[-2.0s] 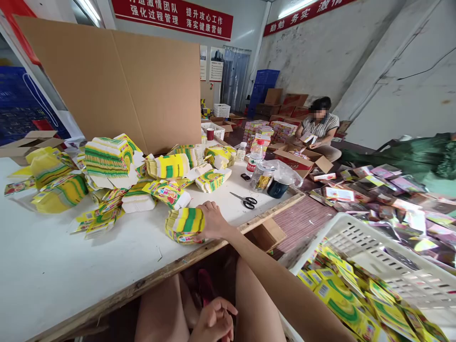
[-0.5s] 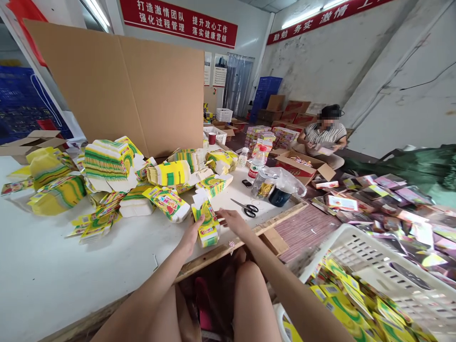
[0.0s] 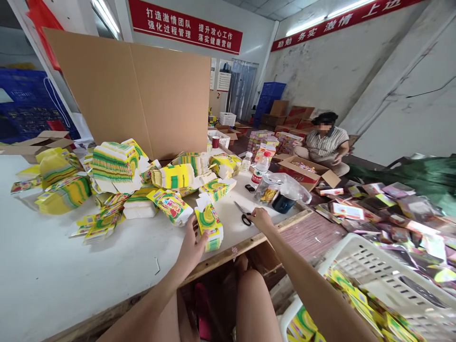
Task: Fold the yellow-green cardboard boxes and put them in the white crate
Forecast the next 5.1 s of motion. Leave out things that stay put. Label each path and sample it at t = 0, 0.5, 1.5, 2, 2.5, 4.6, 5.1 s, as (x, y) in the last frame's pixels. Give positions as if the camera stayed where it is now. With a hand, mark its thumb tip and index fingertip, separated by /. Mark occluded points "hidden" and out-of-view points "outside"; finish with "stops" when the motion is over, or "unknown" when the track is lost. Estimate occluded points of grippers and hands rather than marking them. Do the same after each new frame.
black-handled scissors: (244, 216) (246, 214) (241, 213) (239, 224) stops
yellow-green cardboard box: hidden hidden hidden hidden hidden (186, 146) (242, 283)
left hand: (207, 228)/(199, 214) (206, 218)/(208, 218) (204, 204)/(205, 199) (202, 202)/(202, 195) (204, 193)/(204, 186) (173, 151)/(172, 146) (201, 279)/(195, 266)
right hand: (247, 214)/(249, 210) (240, 213)/(239, 213) (235, 212)/(237, 217) (225, 230)/(210, 227) (215, 232)/(215, 234) unknown

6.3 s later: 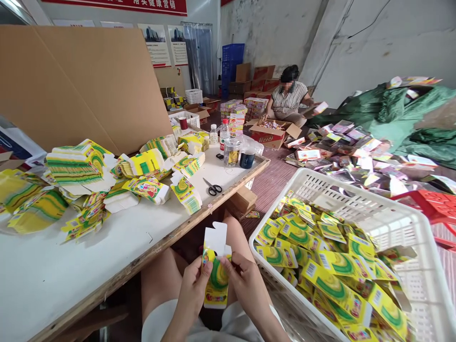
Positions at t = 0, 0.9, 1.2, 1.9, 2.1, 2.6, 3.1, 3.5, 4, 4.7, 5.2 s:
yellow-green cardboard box: (216, 272) (223, 289) (224, 287) (304, 255) (330, 244) stops
yellow-green cardboard box: hidden hidden hidden hidden (184, 189) (224, 239) (222, 261) (221, 264) (230, 284) stops
left hand: (214, 262)/(216, 257) (221, 277)/(217, 254) (221, 276)/(219, 251) (211, 230)/(205, 209) (191, 201)/(186, 188) (208, 257)/(218, 250) (215, 259)/(230, 248) (217, 254)/(226, 248) (224, 275)/(221, 254) (227, 274)/(228, 249) (227, 272)/(227, 246)
right hand: (220, 255)/(226, 271) (232, 258)/(221, 256) (229, 267)/(221, 251) (271, 244)/(272, 244) (272, 248)/(272, 247) (244, 242)/(232, 239) (233, 258)/(230, 254) (229, 262)/(224, 266) (238, 261)/(232, 257) (237, 263)/(234, 250) (233, 263)/(232, 250)

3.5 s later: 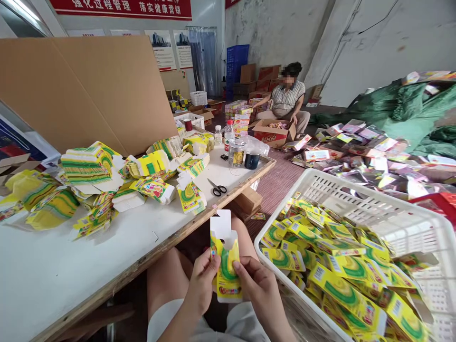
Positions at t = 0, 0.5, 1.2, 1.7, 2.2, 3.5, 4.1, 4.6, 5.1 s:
yellow-green cardboard box: (227, 263) (235, 283) (235, 282) (234, 280) (244, 272) (340, 258) stops
yellow-green cardboard box: hidden hidden hidden hidden hidden (237, 232) (224, 254) (234, 274) (235, 274)
left hand: (223, 253)/(231, 248) (230, 275)/(226, 254) (232, 274)/(234, 250) (233, 272)/(232, 247) (233, 261)/(235, 240) (228, 277)/(236, 260) (224, 246)/(232, 244) (231, 267)/(230, 250) (233, 266)/(233, 247)
right hand: (235, 262)/(230, 266) (243, 261)/(237, 257) (242, 264)/(239, 251) (239, 264)/(238, 251) (259, 255)/(257, 254) (249, 250)/(246, 247) (234, 263)/(232, 262) (243, 260)/(238, 250) (254, 252)/(247, 246)

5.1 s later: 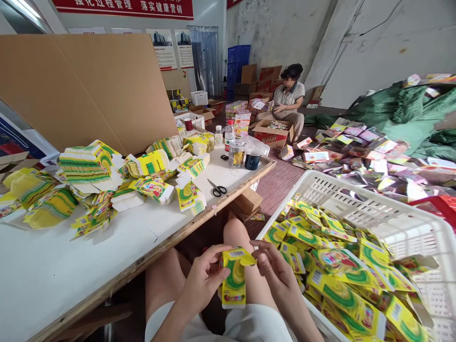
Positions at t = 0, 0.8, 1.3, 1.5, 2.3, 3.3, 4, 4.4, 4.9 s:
yellow-green cardboard box: (234, 276) (234, 277) (259, 255) (274, 255) (334, 254) stops
yellow-green cardboard box: hidden hidden hidden (184, 191) (235, 244) (233, 275) (239, 287) (235, 278) (234, 279)
left hand: (232, 268)/(233, 249) (235, 271)/(235, 246) (228, 250)/(228, 230) (189, 207)/(180, 203) (225, 260)/(234, 258) (231, 271)/(226, 245) (236, 272)/(232, 250) (232, 269)/(234, 248) (235, 270)/(235, 247)
right hand: (254, 254)/(246, 248) (238, 261)/(240, 247) (267, 251)/(268, 249) (285, 247)/(292, 241) (245, 254)/(247, 250) (243, 262)/(236, 247) (256, 254)/(252, 255) (240, 261)/(240, 249) (241, 263)/(242, 249)

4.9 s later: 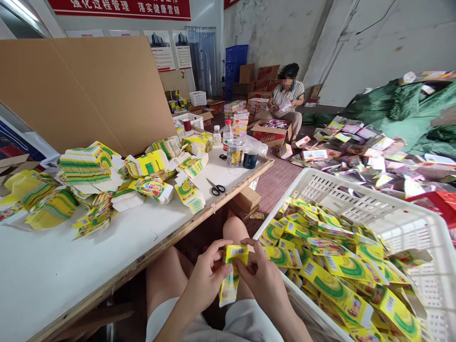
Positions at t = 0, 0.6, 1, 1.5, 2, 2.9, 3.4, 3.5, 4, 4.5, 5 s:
yellow-green cardboard box: (232, 274) (293, 251) (336, 235) (336, 235) (336, 235) (336, 235) (336, 235) (336, 235) (336, 235) hidden hidden
yellow-green cardboard box: hidden hidden (186, 190) (235, 238) (221, 250) (234, 281) (232, 275) (231, 274) (234, 275) (339, 258) (339, 258)
yellow-green cardboard box: hidden hidden hidden hidden hidden hidden hidden hidden hidden (182, 194) (233, 233)
left hand: (233, 265)/(233, 243) (200, 215)/(190, 194) (185, 205)/(190, 201) (224, 271)/(224, 244) (219, 249)/(231, 243) (232, 277)/(227, 247) (228, 266)/(231, 244) (227, 265)/(231, 243) (231, 265)/(231, 242) (175, 202)/(166, 198) (221, 251)/(221, 246)
right hand: (239, 258)/(240, 245) (288, 244)/(295, 240) (262, 247)/(261, 248) (242, 244)/(241, 240) (231, 258)/(228, 253) (244, 256)/(240, 262) (239, 256)/(237, 244) (239, 256)/(238, 244) (240, 253)/(236, 247) (267, 245)/(268, 241) (244, 245)/(247, 239)

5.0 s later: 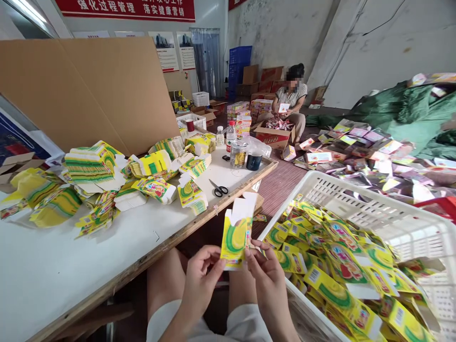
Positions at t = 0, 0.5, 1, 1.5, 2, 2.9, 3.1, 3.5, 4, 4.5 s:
yellow-green cardboard box: (237, 236) (228, 258) (226, 255) (232, 258) (236, 279) (234, 276) (235, 277) hidden hidden hidden
yellow-green cardboard box: hidden hidden hidden hidden hidden hidden hidden (188, 191) (237, 228) (227, 254)
left hand: (224, 254)/(224, 249) (225, 267)/(236, 244) (225, 248)/(230, 241) (224, 256)/(219, 233) (233, 273)/(228, 241) (231, 266)/(232, 244) (234, 268)/(235, 245) (183, 199)/(178, 202) (216, 244)/(214, 249) (223, 260)/(234, 245)
right hand: (248, 249)/(250, 242) (240, 259)/(237, 252) (236, 261)/(231, 258) (241, 258)/(238, 241) (251, 251)/(249, 249) (240, 258)/(241, 247) (244, 253)/(243, 253) (284, 244)/(293, 240) (249, 248)/(249, 242) (236, 262)/(233, 256)

